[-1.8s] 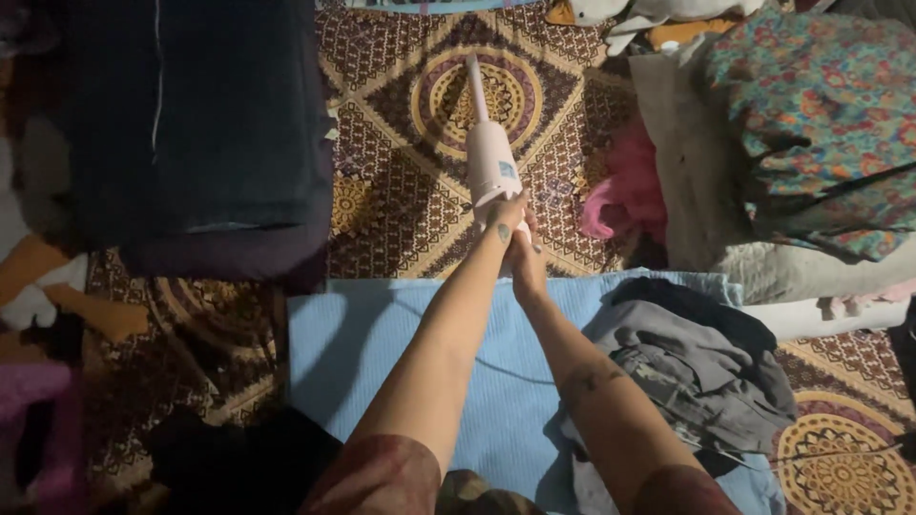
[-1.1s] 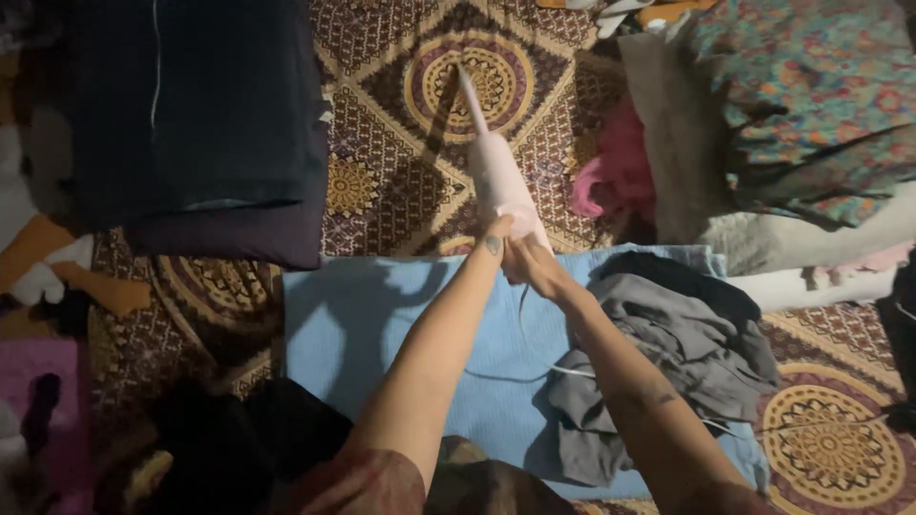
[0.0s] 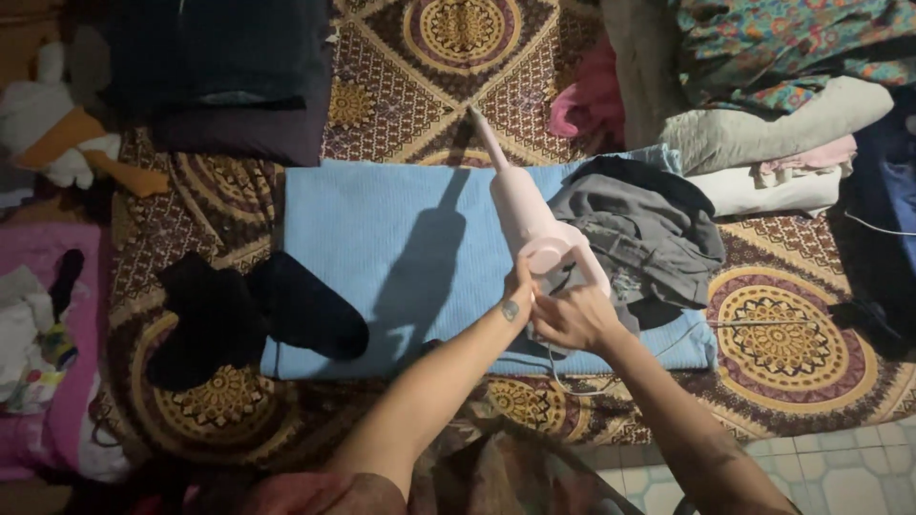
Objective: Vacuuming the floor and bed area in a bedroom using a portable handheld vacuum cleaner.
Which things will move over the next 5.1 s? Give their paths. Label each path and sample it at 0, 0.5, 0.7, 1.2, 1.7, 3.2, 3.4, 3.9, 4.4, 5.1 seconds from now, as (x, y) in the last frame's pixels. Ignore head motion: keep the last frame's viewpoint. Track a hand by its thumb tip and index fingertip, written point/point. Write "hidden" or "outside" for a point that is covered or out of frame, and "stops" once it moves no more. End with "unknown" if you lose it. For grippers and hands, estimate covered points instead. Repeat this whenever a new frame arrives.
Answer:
pink handheld vacuum cleaner: (525, 212) (510, 178) (489, 145) (434, 39) (408, 20) (447, 225) (490, 222) (544, 219) (518, 153) (555, 105)
left hand: (526, 251)/(542, 266) (523, 237)/(529, 245) (499, 211)/(506, 217) (453, 106)/(459, 111) (427, 80)/(433, 92) (472, 267)/(483, 265) (500, 266)/(509, 269) (560, 262)/(570, 267) (516, 205)/(517, 216) (552, 161)/(541, 159)
right hand: (536, 318)/(543, 306) (522, 266)/(525, 258) (488, 219)/(499, 219) (422, 98)/(434, 98) (407, 81)/(414, 84) (483, 326)/(480, 317) (504, 326)/(519, 334) (529, 305)/(531, 315) (485, 214)/(495, 230) (505, 173)/(505, 188)

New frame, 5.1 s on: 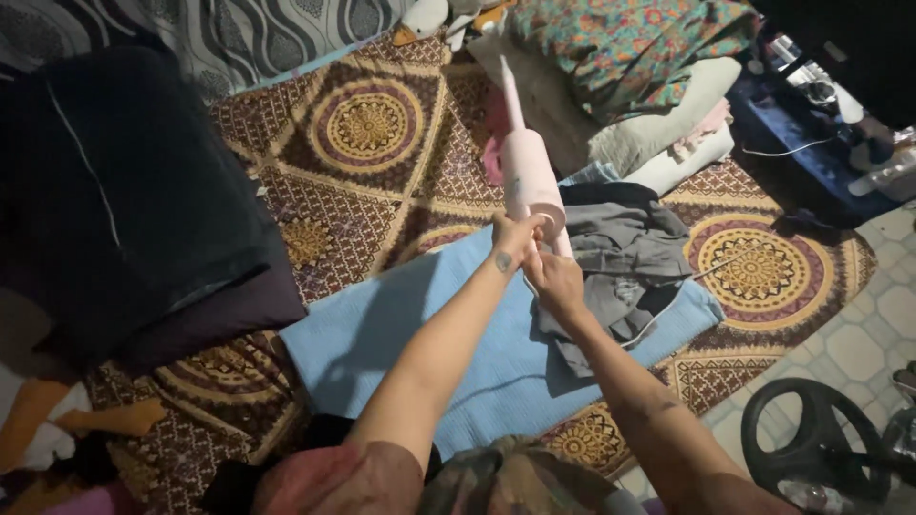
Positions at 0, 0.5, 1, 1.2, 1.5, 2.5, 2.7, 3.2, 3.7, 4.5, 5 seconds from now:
pink handheld vacuum cleaner: (530, 175) (564, 225) (639, 312) (671, 341) (718, 375) (794, 263) (775, 296) (781, 315) (747, 373) (564, 392) (350, 368)
left hand: (543, 219)/(528, 218) (580, 271)/(552, 260) (651, 360)/(598, 331) (681, 389)/(622, 356) (726, 430)/(673, 394) (769, 321)/(730, 290) (767, 363)/(728, 332) (751, 375)/(712, 347) (727, 439)/(684, 408) (622, 446)/(571, 435) (393, 412)/(374, 401)
right hand: (526, 257)/(526, 266) (567, 320)/(564, 321) (640, 417)/(647, 424) (671, 456)/(685, 459) (715, 504)/outside (769, 377)/(773, 381) (754, 414)/(747, 410) (786, 455)/(768, 462) outside (634, 508)/(637, 509) (481, 403)/(474, 421)

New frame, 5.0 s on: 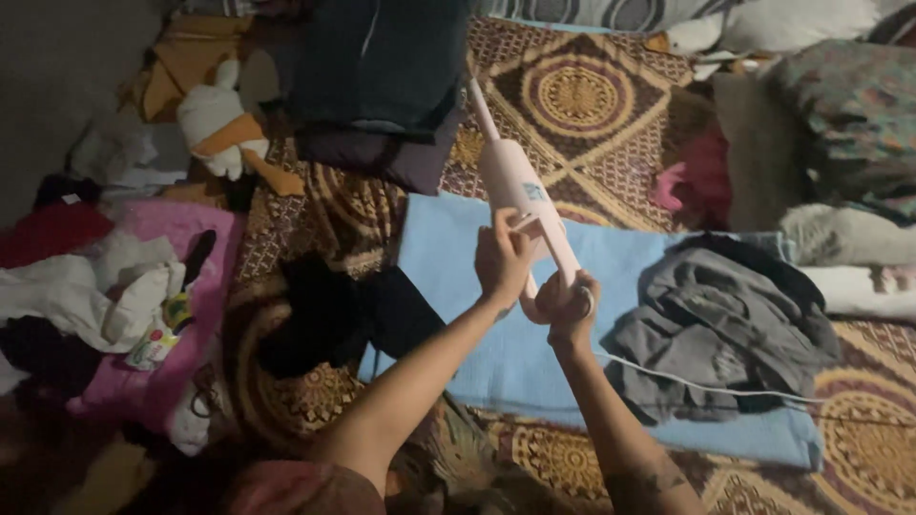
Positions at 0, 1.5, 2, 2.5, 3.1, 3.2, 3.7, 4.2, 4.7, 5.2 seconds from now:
pink handheld vacuum cleaner: (515, 183) (466, 31) (469, 7) (458, 58) (455, 185) (457, 203) (464, 194) (449, 85) (443, 17) (431, 36)
left hand: (521, 231)/(512, 218) (482, 91)/(483, 95) (490, 61)/(493, 64) (481, 131)/(480, 139) (486, 251)/(483, 262) (490, 274)/(487, 286) (487, 261)/(484, 272) (464, 148)/(469, 154) (458, 68)/(461, 69) (457, 92)/(463, 87)
right hand: (580, 275)/(562, 289) (452, 96)/(465, 92) (459, 54)/(455, 38) (457, 128)/(463, 121) (475, 284)/(488, 290) (483, 313)/(494, 317) (472, 299)/(484, 306) (442, 161)/(459, 174) (444, 90)/(445, 84) (444, 116)/(453, 113)

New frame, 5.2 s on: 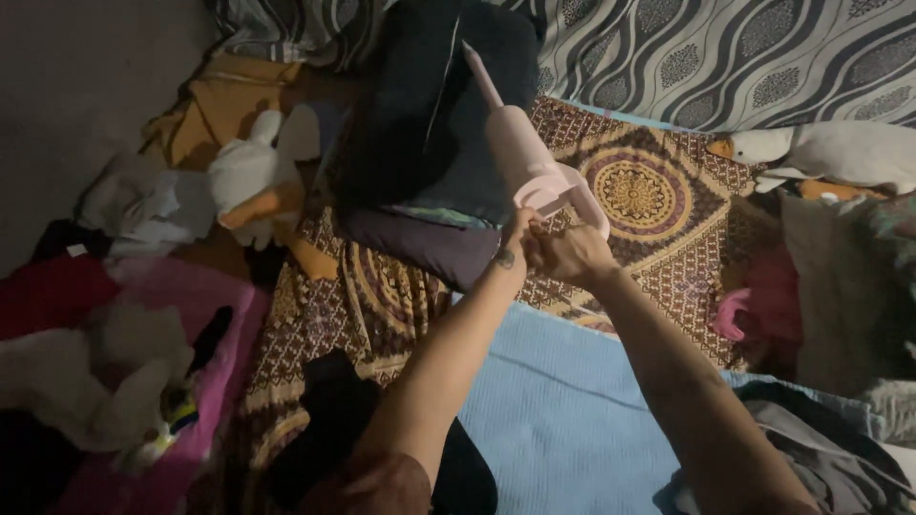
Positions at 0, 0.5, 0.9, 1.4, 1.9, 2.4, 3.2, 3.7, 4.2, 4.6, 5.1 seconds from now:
pink handheld vacuum cleaner: (521, 146) (512, 236) (538, 308) (540, 283) (531, 189) (548, 128) (555, 263) (577, 364) (562, 292) (572, 197) (571, 152)
left hand: (537, 205)/(543, 198) (530, 305)/(540, 292) (556, 373)/(551, 382) (549, 342)/(549, 351) (535, 246)/(544, 246) (560, 168)/(568, 164) (575, 326)/(579, 330) (591, 421)/(600, 435) (561, 330)/(570, 354) (570, 241)/(568, 256) (569, 197)/(571, 198)
right hand: (530, 246)/(536, 238) (528, 366)/(530, 351) (572, 465)/(570, 421) (563, 438)/(572, 425) (530, 296)/(538, 289) (548, 217)/(551, 214) (586, 409)/(593, 395) outside (581, 427)/(589, 435) (573, 295)/(585, 305) (567, 231)/(573, 245)

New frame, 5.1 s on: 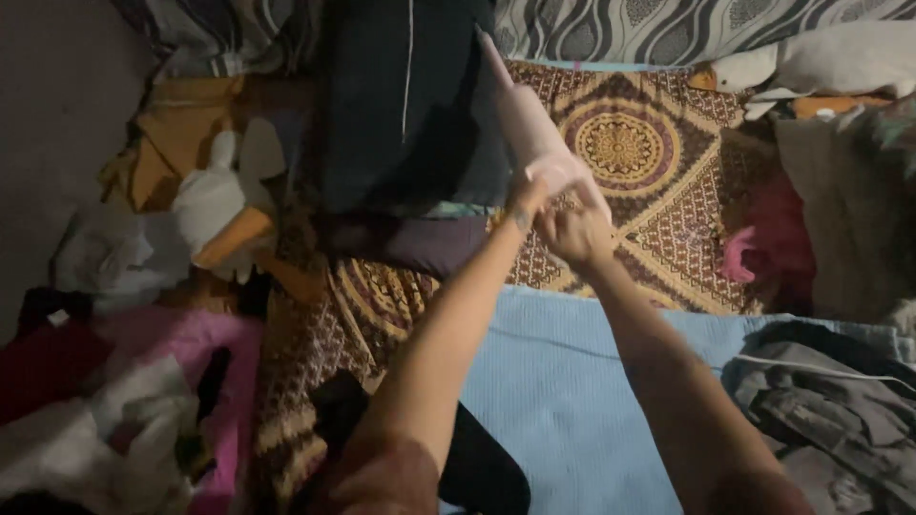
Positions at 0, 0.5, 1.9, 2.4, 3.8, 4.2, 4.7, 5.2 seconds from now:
pink handheld vacuum cleaner: (534, 129) (544, 180) (559, 178) (624, 144) (648, 98) (700, 88) (793, 84) (819, 85)
left hand: (541, 179)/(545, 179) (555, 211)/(554, 198) (581, 210)/(583, 212) (648, 189)/(625, 189) (689, 135)/(672, 140) (734, 126)/(714, 119) (828, 94)/(816, 50) (854, 96)/(855, 31)
right hand: (545, 220)/(554, 233) (559, 237)/(557, 247) (584, 222)/(563, 243) (658, 196)/(649, 199) (685, 137)/(667, 138) (717, 111)/(704, 118) (789, 136)/(761, 120) (822, 127)/(786, 113)

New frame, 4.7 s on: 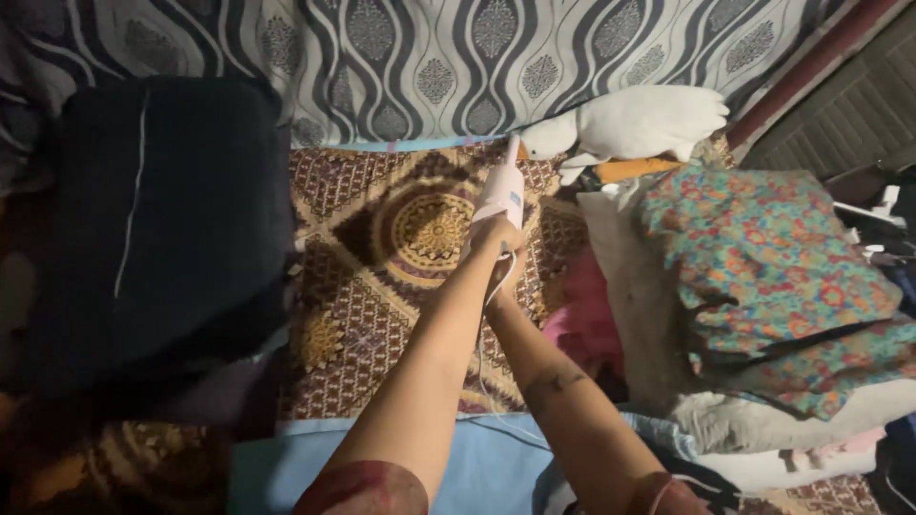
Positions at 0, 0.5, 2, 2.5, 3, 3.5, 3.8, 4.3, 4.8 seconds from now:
pink handheld vacuum cleaner: (501, 197) (527, 196) (480, 230) (401, 246) (364, 264) (395, 290) (470, 320) (562, 339) (588, 323)
left hand: (518, 217)/(502, 169) (551, 212)/(540, 144) (492, 272)/(471, 262) (429, 283)/(420, 294) (389, 309)/(387, 323) (432, 346)/(426, 352) (492, 386)/(483, 383) (572, 402)/(560, 405) (602, 382)/(584, 386)
right hand: (522, 243)/(494, 226) (546, 234)/(515, 218) (496, 281)/(471, 274) (431, 295)/(414, 293) (399, 320)/(380, 315) (431, 366)/(424, 361) (487, 398)/(474, 391) (572, 419)/(554, 402) (597, 393)/(578, 376)

